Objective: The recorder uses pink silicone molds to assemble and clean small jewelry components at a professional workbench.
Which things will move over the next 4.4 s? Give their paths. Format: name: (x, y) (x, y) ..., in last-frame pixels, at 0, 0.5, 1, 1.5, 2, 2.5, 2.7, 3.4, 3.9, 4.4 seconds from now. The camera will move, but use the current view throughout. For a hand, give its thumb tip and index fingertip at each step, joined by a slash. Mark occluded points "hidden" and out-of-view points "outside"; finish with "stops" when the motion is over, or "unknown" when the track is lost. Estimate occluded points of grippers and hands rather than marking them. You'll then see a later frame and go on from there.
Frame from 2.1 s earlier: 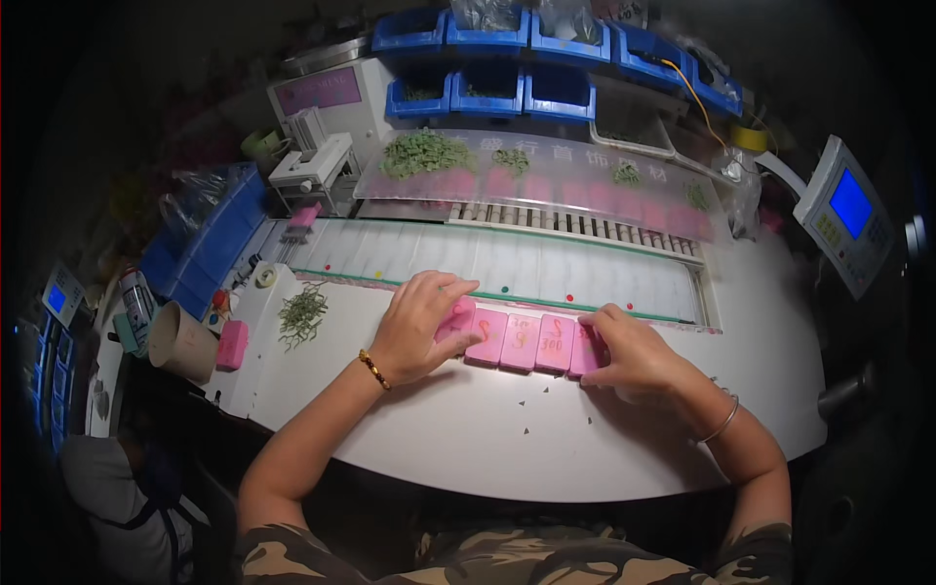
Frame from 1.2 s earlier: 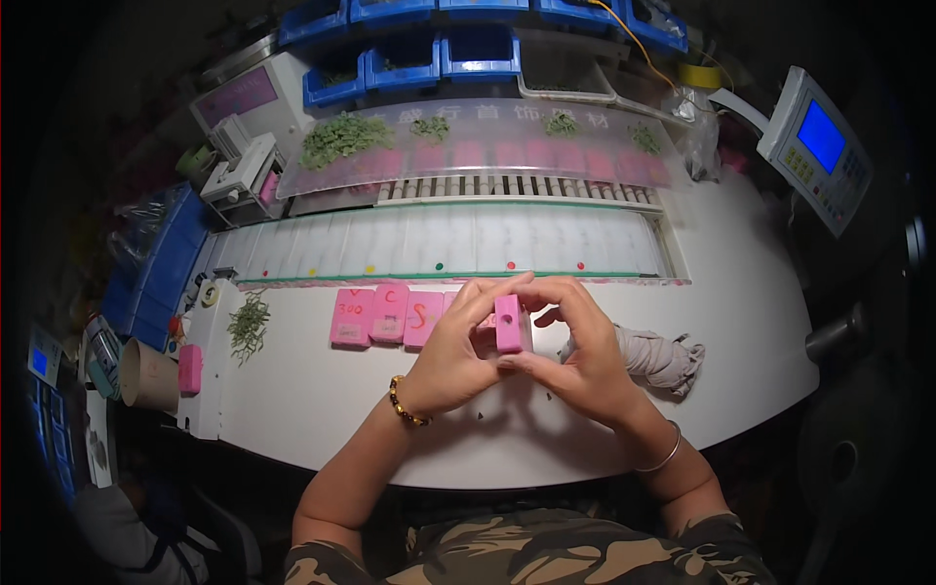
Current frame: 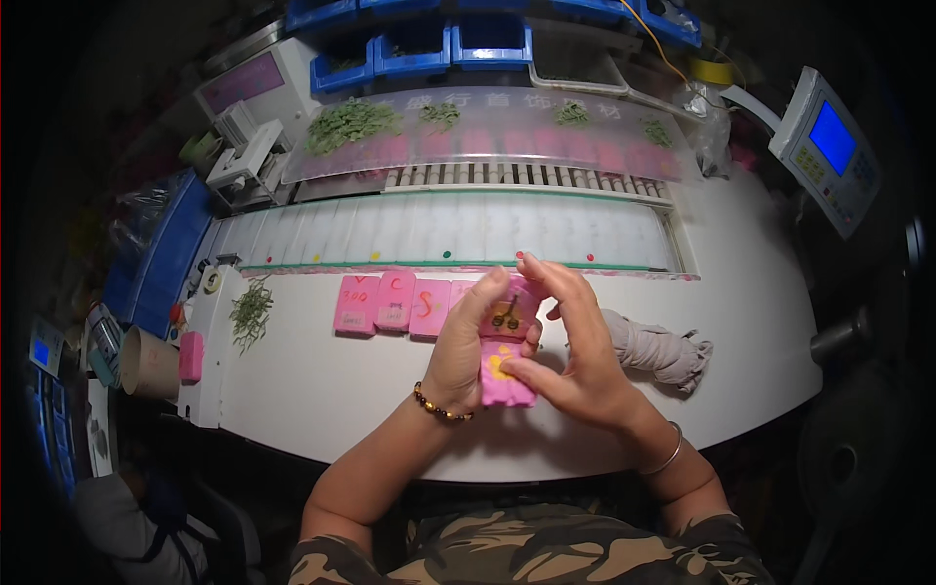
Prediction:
pink silicone mold marked 300: (507, 342) (504, 351) (492, 339) (524, 398) (512, 382) (516, 388) (518, 393) (536, 377) (533, 402) (478, 341)
green wax piece with two lobes: (506, 316) (497, 335) (543, 321) (539, 314) (516, 297) (530, 303) (538, 308) (546, 318) (592, 212) hidden
left hand: (493, 271)/(529, 290) (476, 285)/(507, 305) (460, 261)/(495, 293) (544, 328)/(550, 333) (518, 305)/(529, 308) (530, 313)/(545, 319) (534, 321)/(543, 332) (543, 334)/(542, 323) (562, 348)/(562, 347) (459, 269)/(494, 293)
right hand: (514, 362)/(532, 263) (513, 347)/(520, 287) (557, 324)/(572, 296) (569, 352)/(564, 348) (569, 324)/(560, 335) (551, 340)/(562, 328) (552, 342)/(562, 337) (564, 329)/(556, 338) (590, 194)/(587, 194) (575, 311)/(561, 276)

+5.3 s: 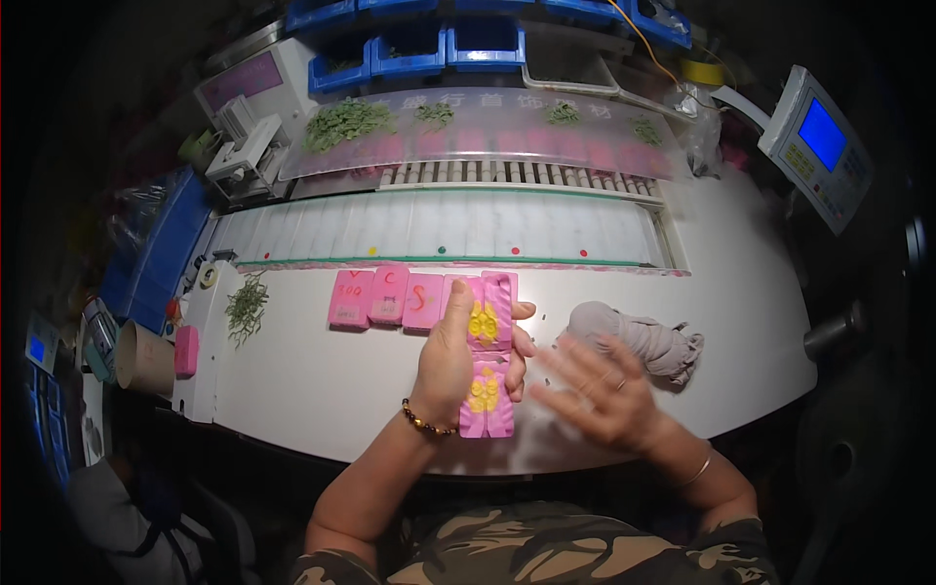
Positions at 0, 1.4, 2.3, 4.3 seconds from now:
pink silicone mold marked 300: (488, 355) (442, 305) (422, 298) (327, 218)
gray cloth powder pouch: (635, 342) (494, 379) (617, 316) (635, 339)
left hand: (456, 283)/(526, 311) (399, 315)/(444, 243) (362, 272)/(419, 257) (357, 212)/(342, 195)
right hand: (564, 402)/(535, 381) (538, 408)/(480, 364) (623, 334)/(614, 284) (511, 332)/(509, 251)

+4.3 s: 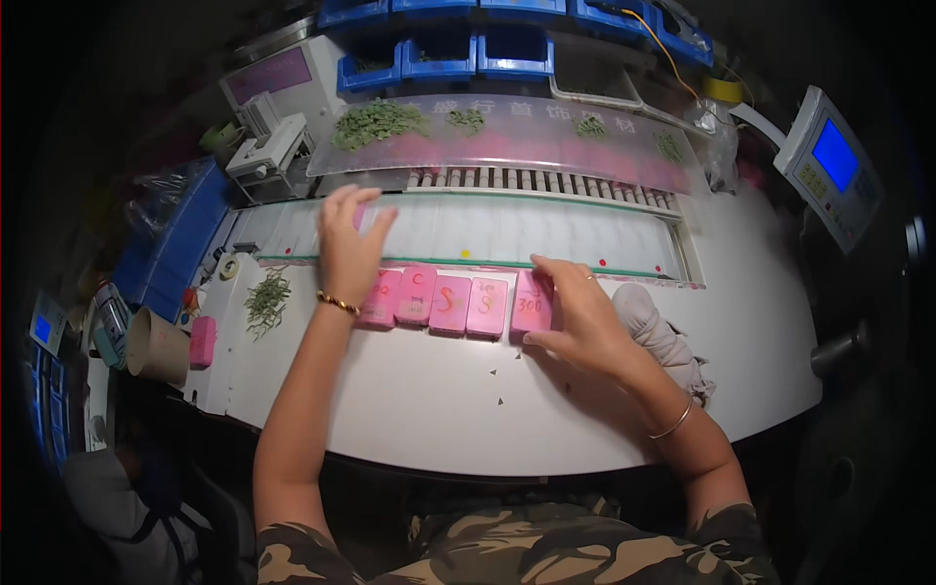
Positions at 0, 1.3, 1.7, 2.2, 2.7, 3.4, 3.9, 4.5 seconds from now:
pink silicone mold marked 300: (358, 216) (306, 217) (306, 217) (306, 217) (306, 217) (306, 217) hidden hidden
pink silicone mold marked S 300: (532, 304) (501, 334) (511, 356) (493, 337) (513, 419) (520, 396) (520, 406) (479, 345)
green openwork wax piece: hidden (484, 311) (502, 337) (527, 343) (538, 337) (524, 321) (578, 320) hidden
left hand: (387, 213)/(372, 195) (462, 282)/(485, 269) (493, 289)/(499, 309) (460, 269)/(492, 294) (540, 350)/(545, 358) (531, 334)/(535, 331) (545, 352)/(551, 337) (460, 279)/(503, 296)
right hand: (535, 339)/(537, 259) (521, 407)/(533, 358) (547, 363)/(545, 331) (551, 362)/(555, 348) (570, 389)/(559, 371) (566, 342)/(552, 352) (605, 323)/(607, 327) (668, 254)/(668, 212)

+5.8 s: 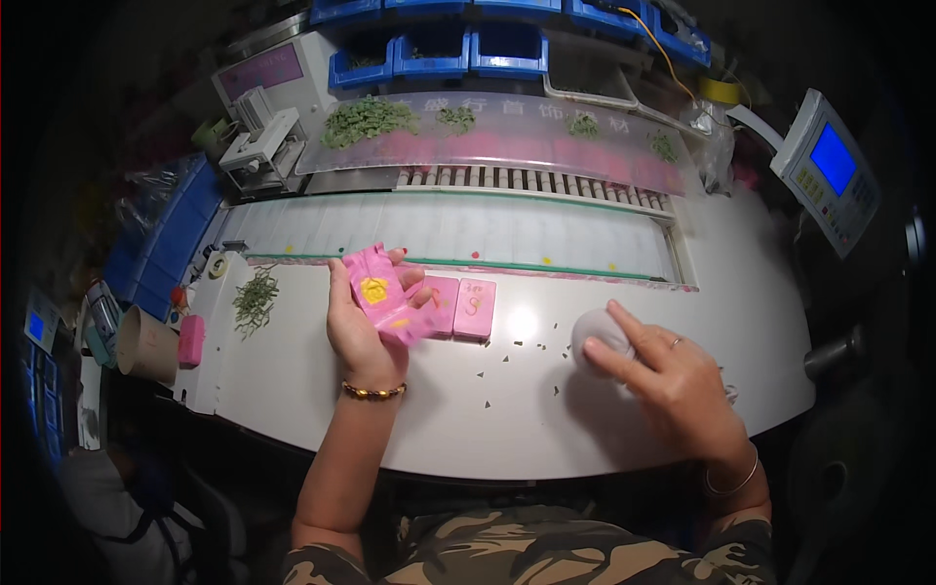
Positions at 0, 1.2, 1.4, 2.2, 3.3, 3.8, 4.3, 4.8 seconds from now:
pink silicone mold marked S 300: (388, 297) (511, 336) (504, 336) (348, 202) (254, 211) stops
pink silicone mold with small S: (474, 309) (474, 309) (474, 309) (476, 309) (542, 274) (563, 279) (500, 281) (506, 331)
gray cloth powder pouch: (622, 352) (658, 362) stops
small green wax piece: hidden hidden hidden hidden (518, 282) (509, 268) (498, 254) (502, 308)
left hand: (339, 256)/(389, 245) (514, 346)/(516, 309) (514, 346)/(507, 310) (365, 218)/(345, 206) (550, 312)/(532, 258) (569, 322)/(540, 246) (469, 236)/(503, 238) (485, 253)/(500, 279)
right hand: (635, 380)/(596, 347) (539, 356)/(558, 323) (536, 358)/(553, 329) (485, 344)/(484, 273) (574, 281)/(574, 232) (579, 279)/(579, 236) (520, 339)/(527, 310) (517, 323)/(524, 285)

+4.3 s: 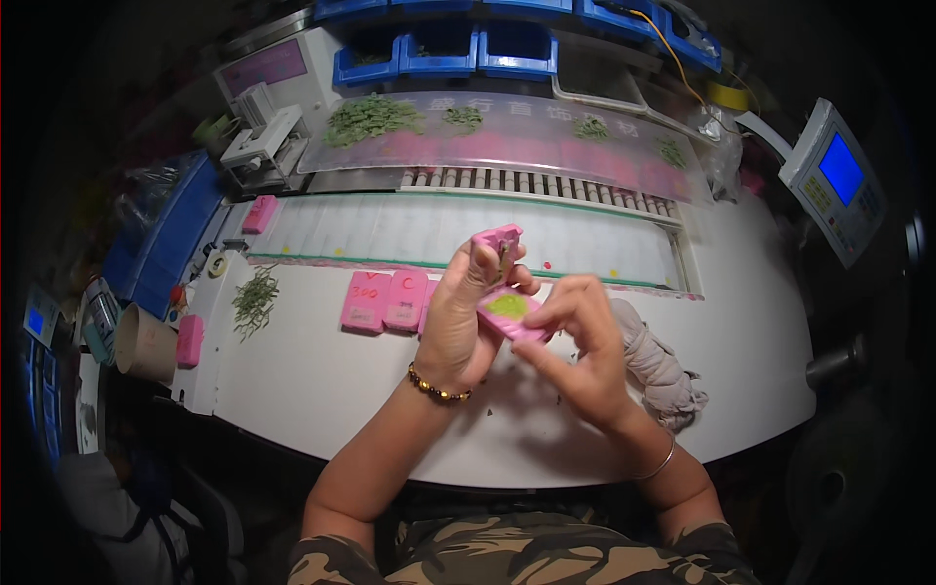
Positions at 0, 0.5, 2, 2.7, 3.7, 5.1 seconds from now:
pink silicone mold with small S: (506, 288) (509, 339) (540, 393) (511, 343) (528, 363) (492, 295)
gray cloth powder pouch: (655, 367) (655, 367) (655, 367) (655, 367) (557, 366) (644, 383)
small green wax piece: (505, 260) (507, 316) (563, 331) hidden hidden hidden
left hand: (476, 242)/(510, 243) (490, 259)/(505, 286) (564, 348)/(561, 344) (508, 286)/(523, 296) (500, 282)/(526, 255) (518, 316)/(492, 285)
right hand: (525, 347)/(532, 318) (522, 331)/(530, 293) (572, 328)/(570, 322) (675, 245)/(674, 210) (567, 384)/(539, 339) (520, 301)/(532, 268)

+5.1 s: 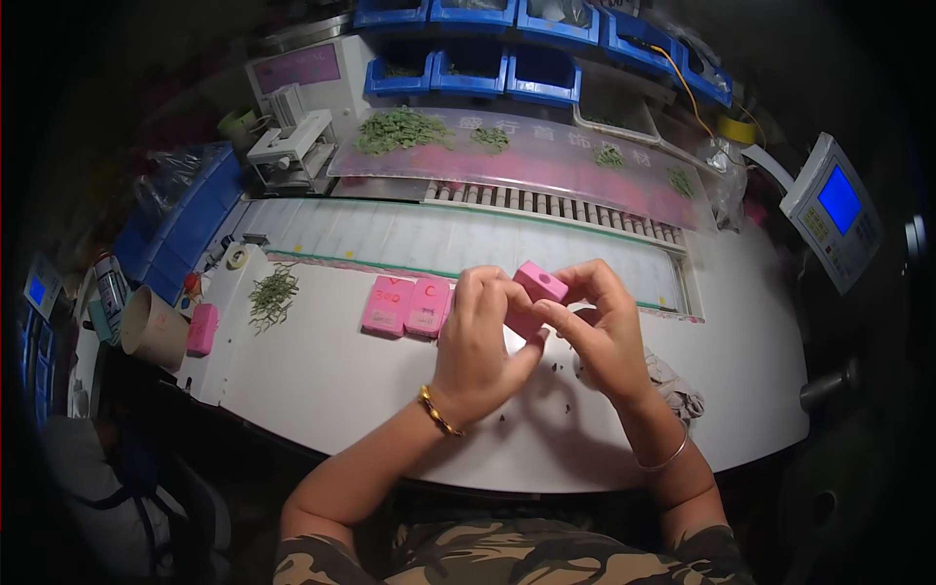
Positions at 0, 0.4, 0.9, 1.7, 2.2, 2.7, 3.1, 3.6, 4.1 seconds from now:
pink silicone mold with small S: (535, 297) (416, 228) (372, 210) stops
pink silicone mold with large S: (459, 317) (459, 317) (525, 291) (553, 282) (489, 312) (511, 342) (509, 349) (528, 378) (535, 373)
round green wax piece with stem: hidden hidden hidden (531, 284) (483, 294) (506, 336) (569, 297) (547, 303) (551, 306)
left hand: (533, 328)/(512, 297) (426, 244)/(406, 229) (497, 255)/(515, 255) (547, 315)/(533, 247) (458, 240)/(491, 271) (485, 277)/(500, 303) (489, 258)/(517, 304) (549, 312)/(555, 325) (555, 319)/(557, 311)
right hand: (538, 312)/(550, 283) (469, 356)/(484, 277) (526, 334)/(549, 251) (581, 299)/(592, 248) (498, 377)/(505, 338) (516, 344)/(519, 307) (582, 299)/(594, 281) (556, 341)/(567, 334) (574, 327)/(564, 328)

